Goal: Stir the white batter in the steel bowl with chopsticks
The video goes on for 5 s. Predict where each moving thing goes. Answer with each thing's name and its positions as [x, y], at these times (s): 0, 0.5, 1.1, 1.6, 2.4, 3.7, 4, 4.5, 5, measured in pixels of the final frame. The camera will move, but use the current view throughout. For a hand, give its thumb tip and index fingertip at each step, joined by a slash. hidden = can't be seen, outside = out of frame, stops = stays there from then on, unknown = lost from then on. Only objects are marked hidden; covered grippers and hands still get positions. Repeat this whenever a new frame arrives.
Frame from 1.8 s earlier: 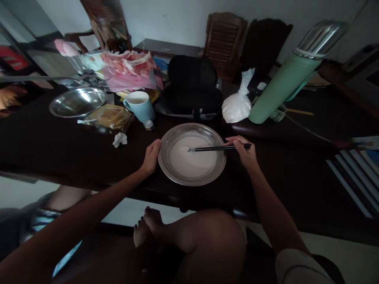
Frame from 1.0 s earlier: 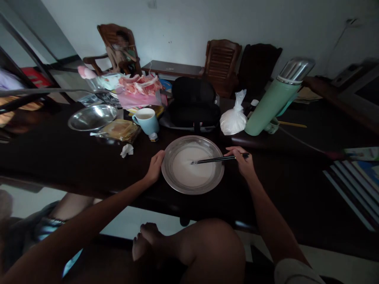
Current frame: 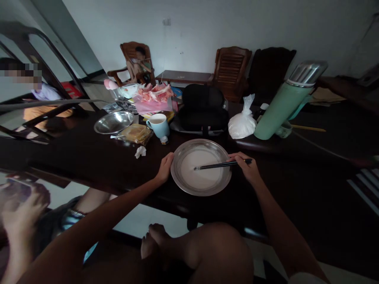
pair of black chopsticks: [223, 165] [230, 163] [223, 165] [230, 164] [227, 168] [228, 162] [225, 162] [231, 164] [224, 167]

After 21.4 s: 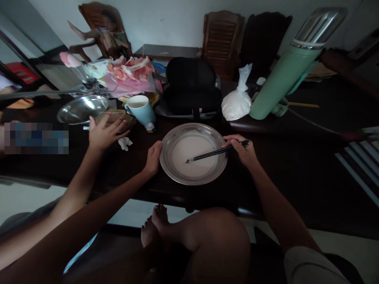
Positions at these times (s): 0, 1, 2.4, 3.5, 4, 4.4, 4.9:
pair of black chopsticks: [217, 152] [222, 150] [226, 151] [220, 153] stops
right hand: [231, 139]/[224, 138] [235, 136]/[228, 136] [240, 134]/[231, 135] [234, 137]/[226, 138] stops

